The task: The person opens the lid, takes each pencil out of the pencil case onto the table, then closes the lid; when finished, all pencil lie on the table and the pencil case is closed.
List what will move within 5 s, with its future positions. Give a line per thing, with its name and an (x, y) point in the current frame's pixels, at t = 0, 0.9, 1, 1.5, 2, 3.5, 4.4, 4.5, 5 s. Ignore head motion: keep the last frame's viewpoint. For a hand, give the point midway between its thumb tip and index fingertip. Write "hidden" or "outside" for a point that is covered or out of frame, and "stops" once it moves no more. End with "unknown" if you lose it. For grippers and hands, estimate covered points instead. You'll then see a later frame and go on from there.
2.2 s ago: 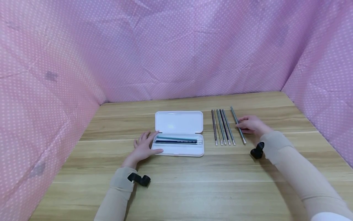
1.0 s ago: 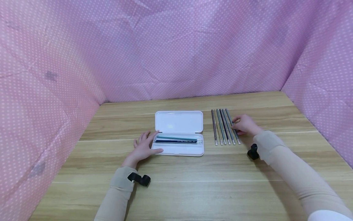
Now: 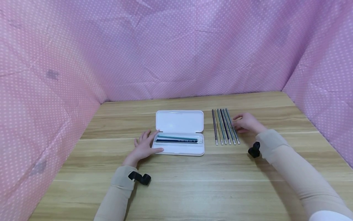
dark blue striped pencil: (179, 140) (179, 140) (179, 140) (179, 140) (179, 140) (179, 140) (179, 138) (178, 137) (179, 128)
right hand: (233, 123) (213, 127) (209, 128) (190, 134) (182, 138) (181, 141) (180, 140) (180, 139) (181, 132)

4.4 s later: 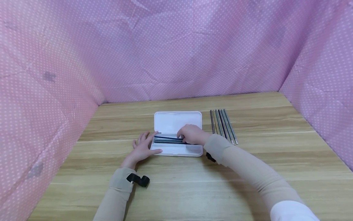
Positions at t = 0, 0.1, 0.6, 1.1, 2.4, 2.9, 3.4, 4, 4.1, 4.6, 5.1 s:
dark blue striped pencil: (177, 139) (176, 138) (177, 129) (186, 127) (217, 129) (230, 124) (235, 125) stops
right hand: (179, 140) (178, 140) (179, 133) (185, 130) (217, 128) (230, 124) (235, 124) (236, 127) stops

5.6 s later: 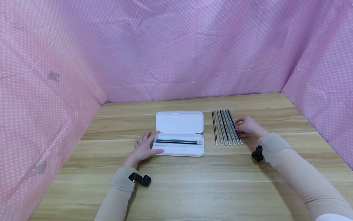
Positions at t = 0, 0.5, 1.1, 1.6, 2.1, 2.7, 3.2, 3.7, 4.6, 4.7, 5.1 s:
right hand: (236, 127) (230, 125) (210, 129) (194, 136) (185, 139) stops

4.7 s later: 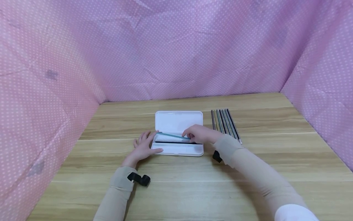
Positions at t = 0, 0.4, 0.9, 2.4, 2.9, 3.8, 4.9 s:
teal pencil: (179, 136) (178, 134) (181, 130) (215, 122) (232, 120) (242, 125) (239, 126)
right hand: (184, 140) (184, 140) (185, 138) (218, 130) (234, 127) (244, 130) (241, 131)

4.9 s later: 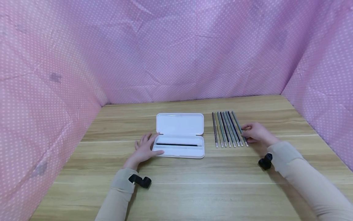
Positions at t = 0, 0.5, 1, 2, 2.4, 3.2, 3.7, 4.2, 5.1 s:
right hand: (242, 133) (241, 133) (240, 132) (237, 128) (218, 126) (181, 141) (180, 145) (180, 147) (182, 144)

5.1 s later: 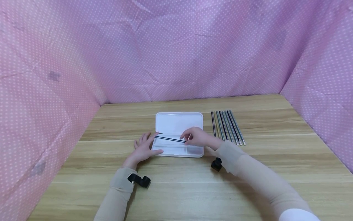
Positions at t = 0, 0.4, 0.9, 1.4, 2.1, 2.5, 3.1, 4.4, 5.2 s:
black striped pencil: (178, 141) (186, 135) (200, 132) (216, 130) (237, 124) (242, 125) stops
right hand: (181, 143) (188, 138) (201, 136) (217, 133) (237, 126) (241, 126) (242, 129) (241, 129) (235, 128)

